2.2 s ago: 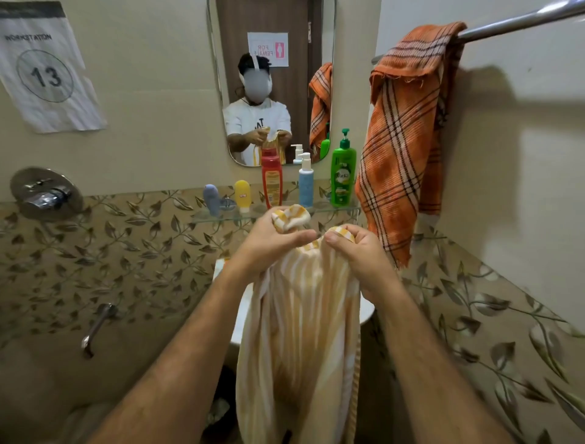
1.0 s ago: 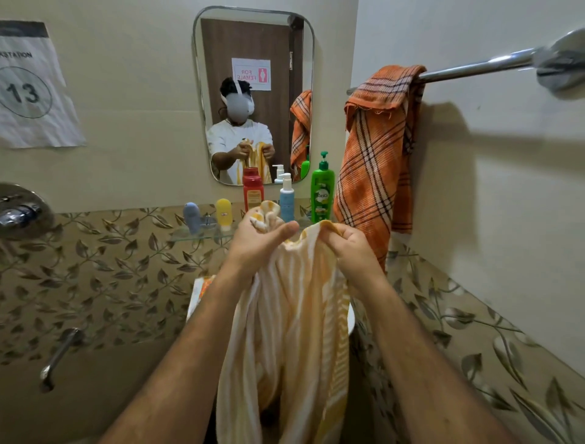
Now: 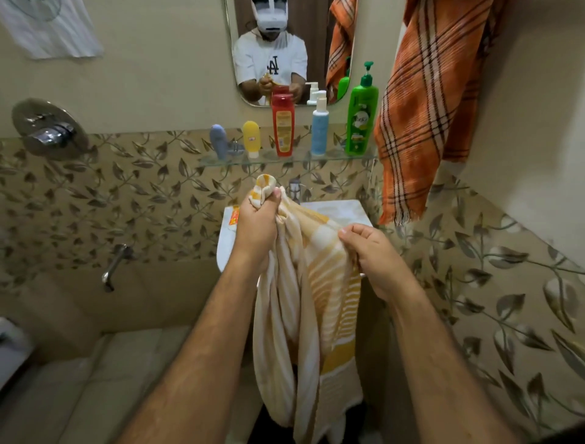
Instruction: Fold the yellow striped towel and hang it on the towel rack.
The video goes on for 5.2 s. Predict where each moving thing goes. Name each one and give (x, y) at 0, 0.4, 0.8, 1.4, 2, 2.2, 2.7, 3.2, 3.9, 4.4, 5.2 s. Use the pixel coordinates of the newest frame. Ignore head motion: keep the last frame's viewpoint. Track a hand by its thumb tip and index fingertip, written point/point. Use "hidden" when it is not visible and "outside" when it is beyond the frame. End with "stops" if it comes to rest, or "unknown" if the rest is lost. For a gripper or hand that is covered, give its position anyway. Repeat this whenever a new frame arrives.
yellow and white striped towel: (305, 311) (273, 292) (256, 285) (245, 290) (251, 265) (248, 272) (255, 285) (268, 265) (282, 259) (266, 274) (258, 275)
left hand: (277, 190)/(285, 191) (237, 179)/(244, 182) (246, 197)/(243, 201) (239, 191)/(238, 195) (245, 195)/(238, 200) (257, 194)/(253, 182) (241, 175)/(258, 182) (243, 200)/(244, 197) (215, 199)/(219, 195) (267, 201)/(252, 200) (242, 194)/(232, 200)
right hand: (336, 229)/(336, 243) (330, 253)/(337, 265) (293, 197)/(295, 216) (275, 228)/(276, 228) (271, 185)/(267, 193) (255, 192)/(247, 193) (260, 196)/(259, 195) (306, 175)/(303, 177) (331, 177)/(332, 179) (289, 194)/(290, 193) (297, 225)/(295, 227)

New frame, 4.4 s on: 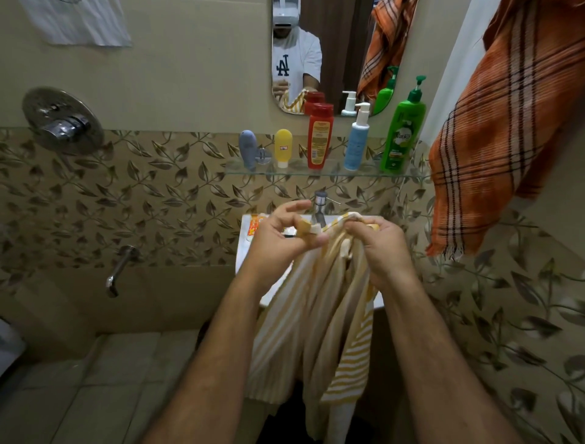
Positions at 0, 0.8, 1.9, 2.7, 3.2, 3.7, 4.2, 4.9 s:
yellow and white striped towel: (322, 320) (308, 317) (311, 303) (306, 308) (317, 313) (315, 334) (316, 332) (311, 335)
left hand: (328, 236)/(314, 235) (293, 222)/(282, 228) (284, 232)/(276, 233) (297, 224)/(289, 226) (291, 228)/(286, 228) (306, 229)/(316, 226) (312, 232)/(318, 231) (305, 226)/(324, 242)
right hand: (345, 224)/(346, 223) (349, 258)/(350, 262) (357, 195)/(356, 204) (347, 273)/(347, 277) (363, 212)/(359, 222) (328, 234)/(313, 212) (335, 234)/(347, 242) (312, 224)/(318, 229)

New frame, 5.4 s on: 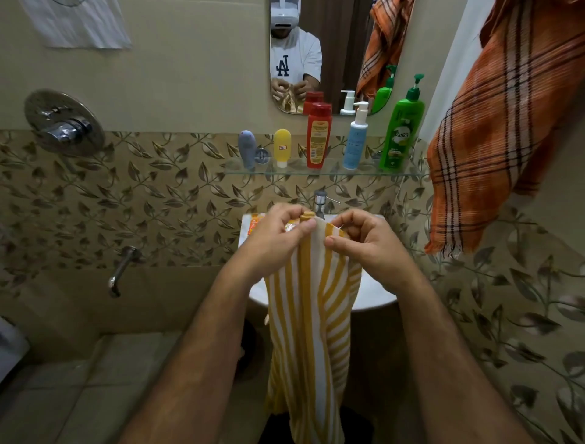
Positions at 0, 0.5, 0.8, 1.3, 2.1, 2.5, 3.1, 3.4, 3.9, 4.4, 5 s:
yellow and white striped towel: (311, 325) (322, 325) (335, 339) (344, 334) (309, 347) (311, 351) (312, 344) (314, 337) (300, 322) (313, 321) (315, 329)
left hand: (313, 217)/(320, 221) (330, 199)/(328, 215) (334, 193)/(334, 205) (307, 183)/(313, 196) (222, 182)/(237, 193) (307, 255)/(283, 214) (339, 235)/(325, 210) (319, 195)/(307, 208) (267, 182)/(256, 197) (289, 205)/(278, 204) (283, 216)/(274, 221)
right hand: (321, 240)/(327, 232) (343, 232)/(331, 230) (335, 262)/(322, 248) (365, 270)/(365, 277) (353, 253)/(353, 258) (323, 220)/(324, 235) (320, 219)/(309, 228) (326, 238)/(331, 223) (348, 255)/(351, 260) (345, 216)/(344, 234) (330, 256)/(338, 253)

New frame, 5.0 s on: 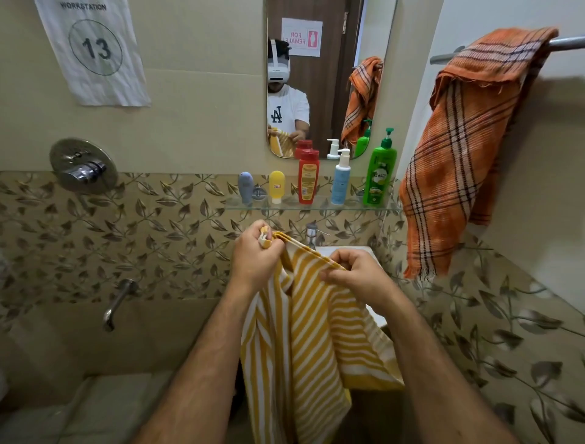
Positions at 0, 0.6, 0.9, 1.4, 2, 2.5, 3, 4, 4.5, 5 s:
yellow and white striped towel: (306, 339) (280, 324) (297, 337) (302, 349) (312, 366) (309, 360) (289, 334) (322, 347) (306, 367) (291, 361)
left hand: (278, 242)/(271, 245) (259, 227)/(251, 231) (244, 234)/(229, 242) (265, 253)/(252, 242) (321, 298)/(336, 274) (304, 277)/(304, 281) (273, 249)/(265, 260) (262, 251)/(264, 260) (290, 233)/(300, 250) (314, 242)/(300, 261)
right hand: (318, 275)/(325, 272) (328, 307)/(331, 314) (332, 271)/(331, 284) (325, 257)/(323, 276) (310, 286)/(307, 292) (324, 287)/(326, 287) (345, 291)/(350, 289) (388, 221)/(379, 224) (307, 271)/(303, 253) (305, 277)/(310, 283)

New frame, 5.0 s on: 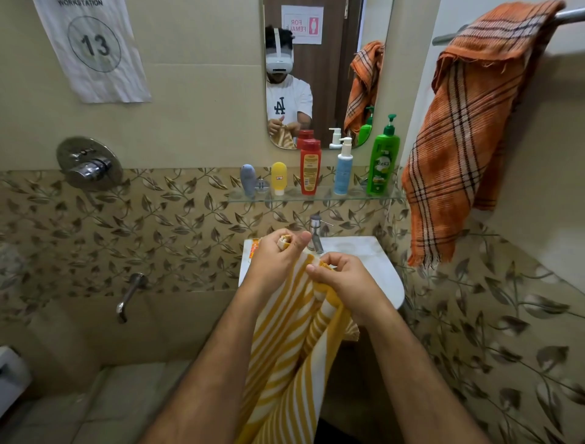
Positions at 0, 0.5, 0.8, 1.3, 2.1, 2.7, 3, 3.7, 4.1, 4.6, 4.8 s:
yellow and white striped towel: (292, 348) (330, 342) (331, 345) (298, 350) (329, 350) (317, 349) (311, 339) (290, 318) (274, 312) (288, 324) (297, 333)
left hand: (313, 231)/(299, 250) (289, 252)/(292, 252) (295, 237)/(294, 249) (321, 246)/(320, 251) (318, 245)/(330, 260) (326, 249)/(333, 256) (301, 228)/(311, 241) (223, 209)/(235, 218) (203, 201)/(218, 210) (188, 217)/(199, 222) (199, 232)/(207, 239)
right hand: (305, 266)/(310, 272) (326, 256)/(328, 263) (351, 249)/(350, 247) (337, 264)/(329, 254) (319, 261)/(327, 260) (323, 261)/(336, 251) (326, 300)/(330, 285) (360, 295)/(359, 283) (371, 278)/(369, 282) (377, 253)/(375, 258) (375, 246)/(376, 243)

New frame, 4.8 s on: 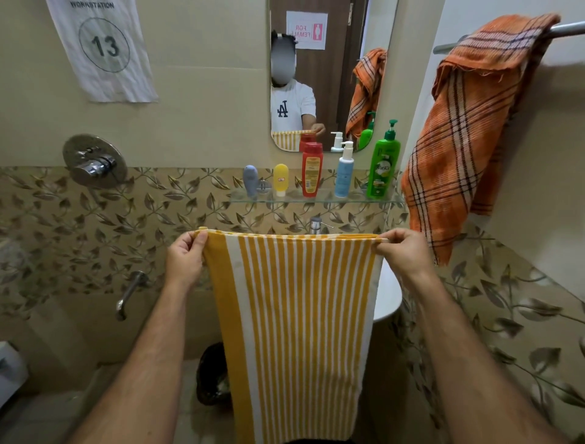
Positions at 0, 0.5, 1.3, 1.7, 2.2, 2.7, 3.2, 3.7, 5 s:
yellow and white striped towel: (297, 330) (308, 310) (316, 297) (310, 306) (322, 283) (331, 272) (326, 282) (339, 291) (345, 287)
left hand: (203, 230)/(211, 236) (216, 219)/(221, 222) (216, 189)/(223, 199) (209, 179)/(221, 190) (226, 204)/(248, 211) (249, 252)/(302, 260) (301, 204)/(313, 209) (367, 223)/(353, 201) (306, 221)/(324, 232)
right hand: (374, 247)/(375, 244) (389, 231)/(393, 227) (394, 195)/(388, 196) (362, 231)/(362, 230) (338, 162)/(326, 170) (377, 138)/(357, 144) (390, 171)/(387, 180) (349, 177)/(340, 182) (370, 209)/(342, 216)

